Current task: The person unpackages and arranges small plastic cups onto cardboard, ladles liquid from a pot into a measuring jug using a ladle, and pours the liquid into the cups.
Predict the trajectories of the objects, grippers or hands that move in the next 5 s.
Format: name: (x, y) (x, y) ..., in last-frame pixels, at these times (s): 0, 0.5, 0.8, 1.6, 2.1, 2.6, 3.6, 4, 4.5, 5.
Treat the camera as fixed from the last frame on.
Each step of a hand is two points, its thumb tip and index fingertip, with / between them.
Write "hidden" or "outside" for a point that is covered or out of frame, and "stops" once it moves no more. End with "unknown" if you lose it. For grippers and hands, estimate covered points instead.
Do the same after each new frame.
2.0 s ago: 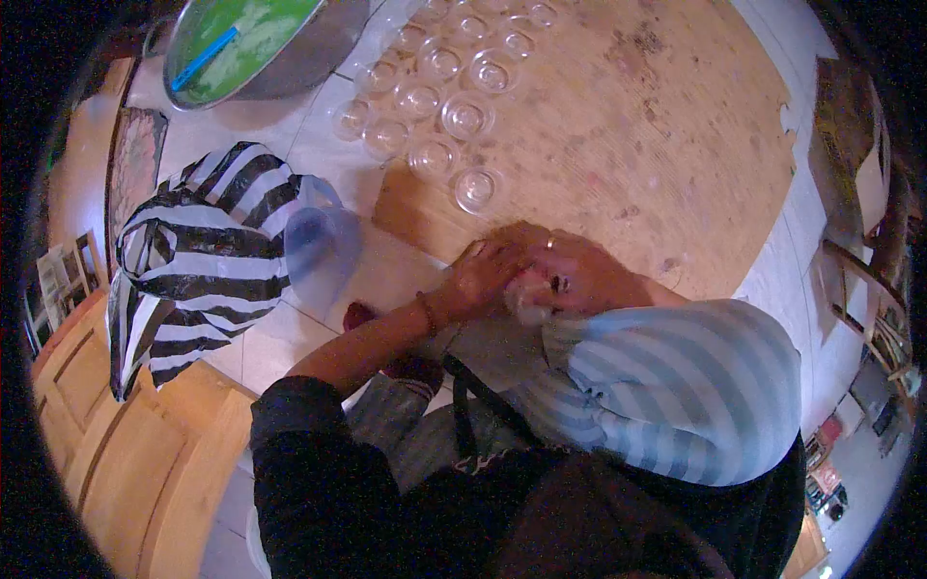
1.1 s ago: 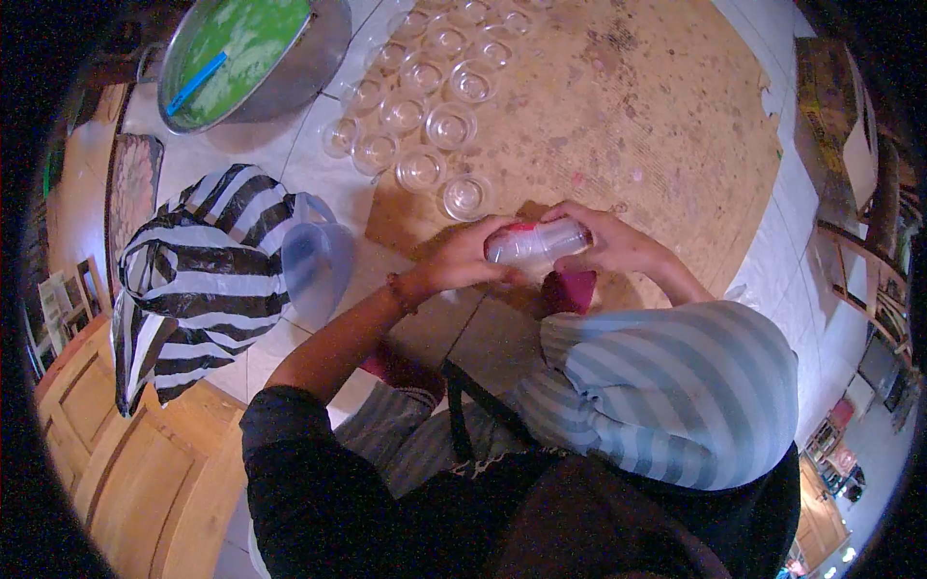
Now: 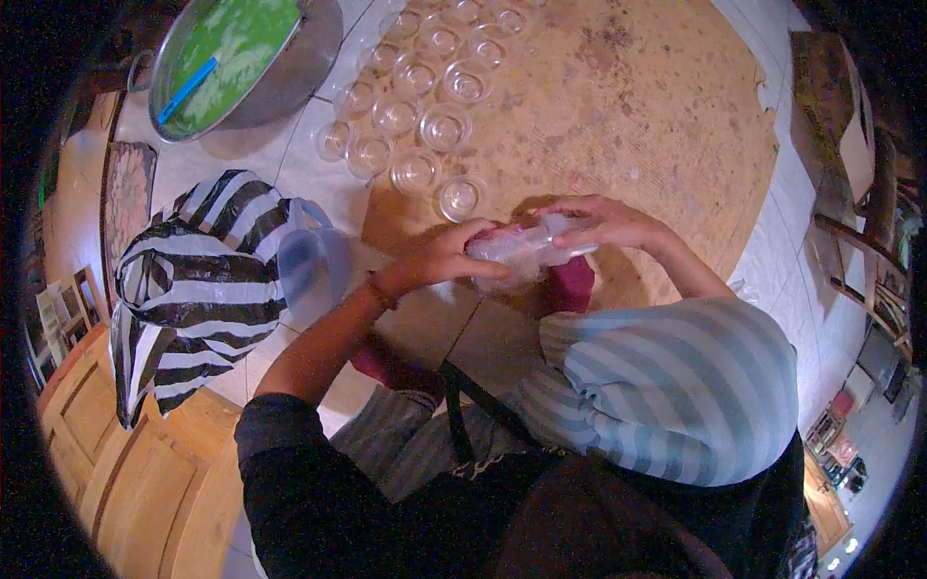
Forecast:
short stack of clear plastic cups: (558, 232) (529, 227) (533, 238) (531, 259) (527, 246) (535, 217) (530, 191) stops
clear plastic wrapper with red print: (503, 255) (510, 352) stops
small clear plastic cup: hidden hidden hidden hidden hidden (554, 175) (523, 103) stops
left hand: (502, 276)/(500, 234) (511, 204)/(527, 191) (519, 201)/(542, 204) (520, 225)/(546, 237) (517, 215)/(542, 227) (522, 188)/(548, 186) (505, 160)/(535, 169) stops
right hand: (560, 246)/(542, 219) (553, 213)/(542, 194) (565, 214)/(561, 216) (521, 185)/(510, 166) (531, 182)/(529, 167) (578, 164)/(574, 181) (562, 169)/(560, 187) (563, 90)/(560, 80) (554, 98)/(543, 84) (558, 104)/(545, 90)

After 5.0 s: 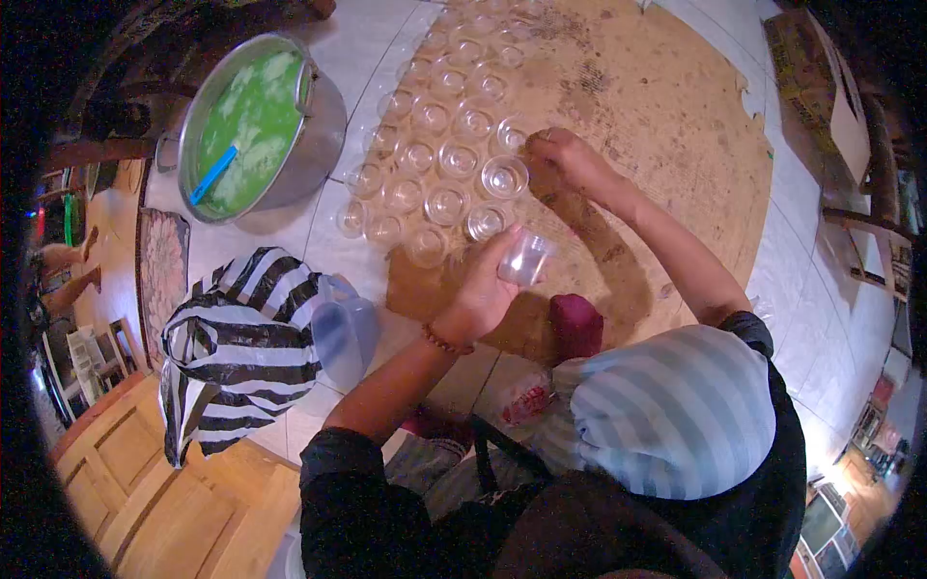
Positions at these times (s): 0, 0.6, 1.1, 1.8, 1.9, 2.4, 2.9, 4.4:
short stack of clear plastic cups: (524, 259) (517, 246) (519, 246) (510, 233) (513, 233) (518, 226) (530, 210) (550, 215)
small clear plastic cup: hidden hidden hidden hidden hidden hidden (543, 189) (532, 99)
left hand: (504, 232)/(525, 234) (494, 219)/(522, 221) (490, 217)/(524, 221) (490, 205)/(514, 207) (486, 203)/(519, 205) (503, 198)/(523, 199) (505, 176)/(536, 181) (532, 187)/(555, 184)
right hand: (542, 166)/(529, 155) (542, 161)/(528, 149) (545, 161)/(529, 149) (537, 201)/(536, 207) (537, 216)/(540, 228) (544, 200)/(549, 208) (555, 170)/(564, 181) (556, 128)/(547, 112)

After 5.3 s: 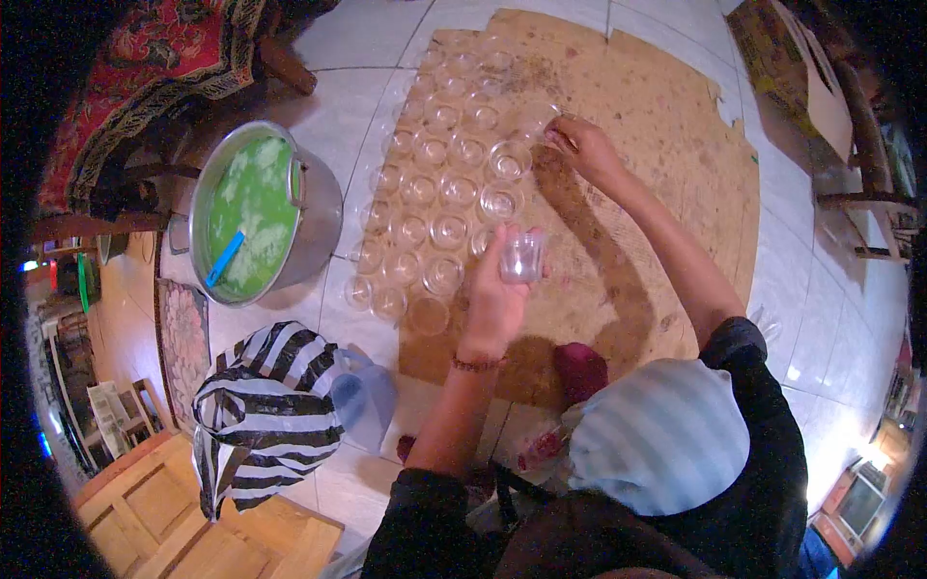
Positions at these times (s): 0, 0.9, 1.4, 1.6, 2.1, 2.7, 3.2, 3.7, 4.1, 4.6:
short stack of clear plastic cups: (521, 256) (522, 238) (541, 221) (533, 203) (541, 211) (520, 193) (543, 189) (543, 218) (540, 218) (489, 204)
small clear plastic cup: hidden hidden hidden (537, 182) (533, 79) (530, 84) (530, 84) (530, 84) (530, 84) hidden
small clear plastic cup: hidden hidden hidden hidden hidden hidden (551, 152) (544, 55) (539, 53) hidden
left hand: (499, 235)/(517, 225) (500, 215)/(522, 219) (521, 201)/(543, 202) (520, 189)/(532, 183) (510, 190)/(531, 191) (491, 175)/(521, 173) (527, 172)/(541, 173) (529, 199)/(543, 199) (527, 202)/(539, 200) (489, 199)/(496, 186)
right hand: (550, 137)/(553, 135) (541, 216)/(539, 223) (554, 192)/(561, 198) (553, 170)/(553, 166) (550, 87)/(547, 87) (533, 119)/(536, 123) (557, 128)/(560, 145) (549, 68)/(552, 68) (543, 68)/(545, 66) (519, 149)/(517, 159)

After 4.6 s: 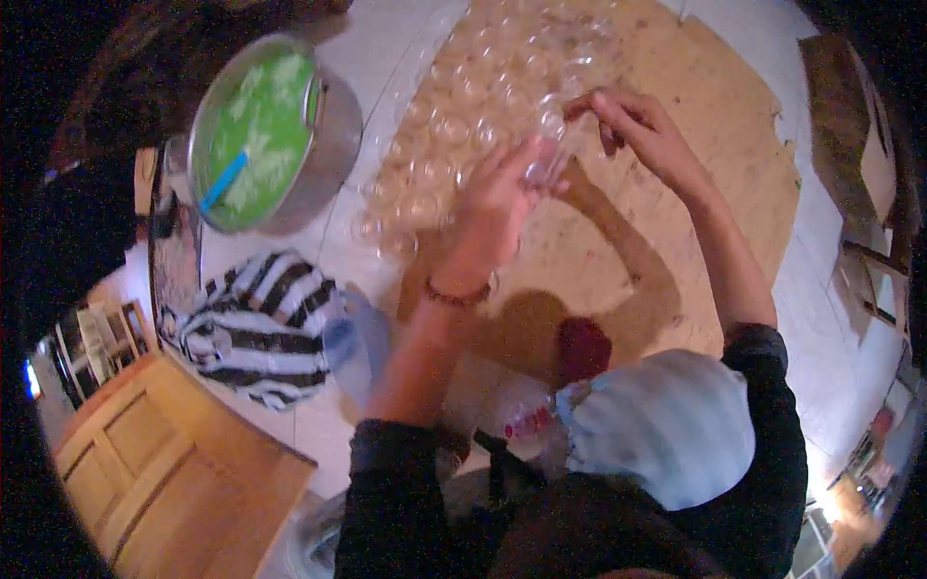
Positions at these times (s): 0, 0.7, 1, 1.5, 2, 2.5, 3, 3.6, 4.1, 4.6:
clear plastic wrapper with red print: (527, 420) (527, 420) (527, 412) (543, 396) (521, 402) (664, 358) (625, 354) (657, 344) (675, 370) (732, 403)
tall stack of clear plastic cups: hidden hidden (511, 403) (536, 396) (532, 408) (645, 421) (637, 400) (687, 420) (719, 434) (726, 429)
small clear plastic cup: (555, 123) (526, 305) stops
left hand: (546, 159)/(554, 144) (468, 325)/(475, 298) (501, 427)/(491, 383) (524, 412)/(518, 380) (501, 404)/(517, 390) (677, 358)/(680, 348) (637, 352)/(634, 348) (678, 347)/(682, 348) (702, 361)/(706, 371) (724, 386)/(719, 391)
right hand: (586, 110)/(578, 120) (549, 330)/(532, 320) (548, 321)/(530, 310) (564, 381)/(555, 365) (542, 427)/(531, 395) (675, 417)/(657, 367) (653, 405)/(647, 386) (669, 440)/(701, 394) (711, 441)/(733, 426) (725, 432)/(750, 421)

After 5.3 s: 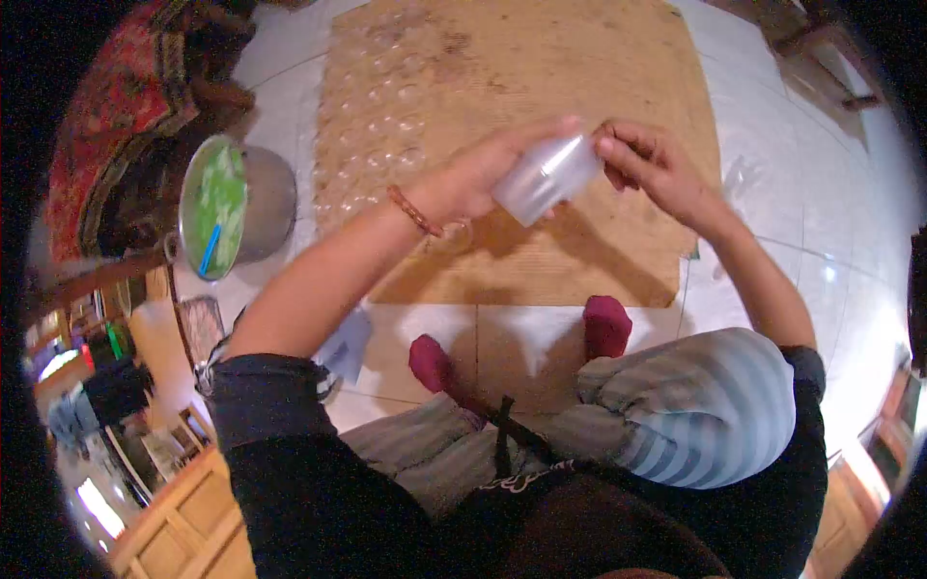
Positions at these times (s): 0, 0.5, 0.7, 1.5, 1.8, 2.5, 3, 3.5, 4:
tall stack of clear plastic cups: (547, 177) (399, 203) (405, 273) (429, 316) (434, 312) (425, 299) (420, 301) (413, 285) (406, 283)
small clear plastic cup: hidden (413, 127) (434, 139) (452, 191) stops
left hand: (571, 122)/(579, 159) (374, 146)/(418, 170) (393, 223)/(432, 246) (411, 290)/(440, 279) (408, 282)/(442, 280) (411, 281)/(437, 266) (396, 274)/(430, 259) (390, 273)/(414, 259) (400, 272)/(408, 255)
right hand: (598, 145)/(597, 164) (405, 102)/(425, 101) (445, 123)/(452, 121) (474, 207)/(459, 200) (470, 204)/(454, 198) (424, 264)/(432, 257) (464, 162)/(459, 154) (438, 175)/(432, 164) (406, 250)/(414, 251)

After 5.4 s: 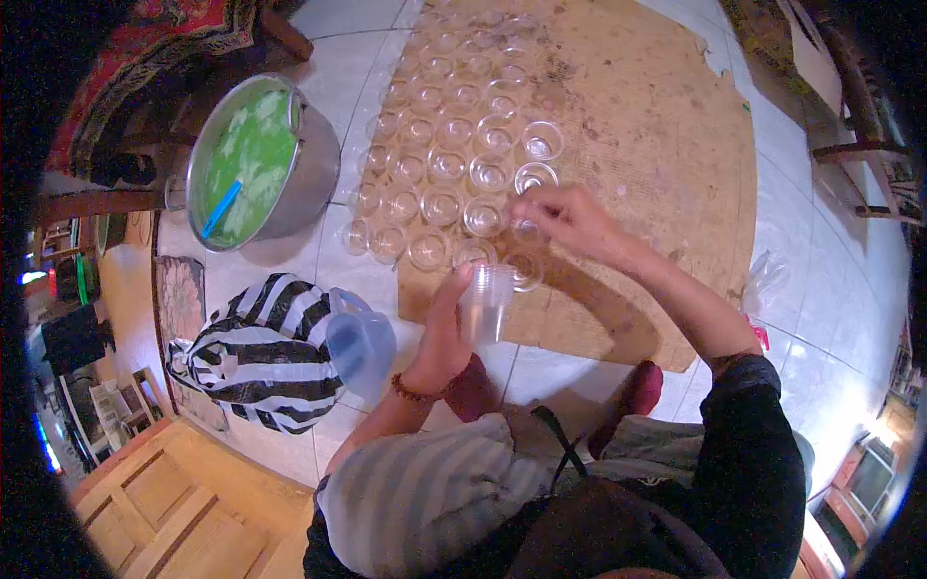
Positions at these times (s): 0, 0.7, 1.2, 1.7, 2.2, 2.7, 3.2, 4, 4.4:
tall stack of clear plastic cups: (485, 303) (482, 304) (470, 310) (457, 231) (421, 63) (353, 79) (480, 82) (534, 126) (542, 108)
small clear plastic cup: hidden hidden hidden hidden outside (567, 68) (566, 61) (573, 46) (573, 46)
left hand: (478, 302)/(479, 269) (474, 291)/(476, 257) (464, 302)/(468, 272) (441, 176)/(470, 173) outside/(452, 7) (338, 22)/(381, 45) (468, 34)/(486, 57) (530, 82)/(546, 97) (544, 65)/(560, 81)
right hand: (520, 215)/(517, 213) (572, 115)/(573, 112) (559, 123)/(552, 112) (472, 189)/(485, 198) outside (592, 73)/(594, 70) (569, 77)/(565, 72) (574, 98)/(567, 112) (574, 89)/(569, 104)

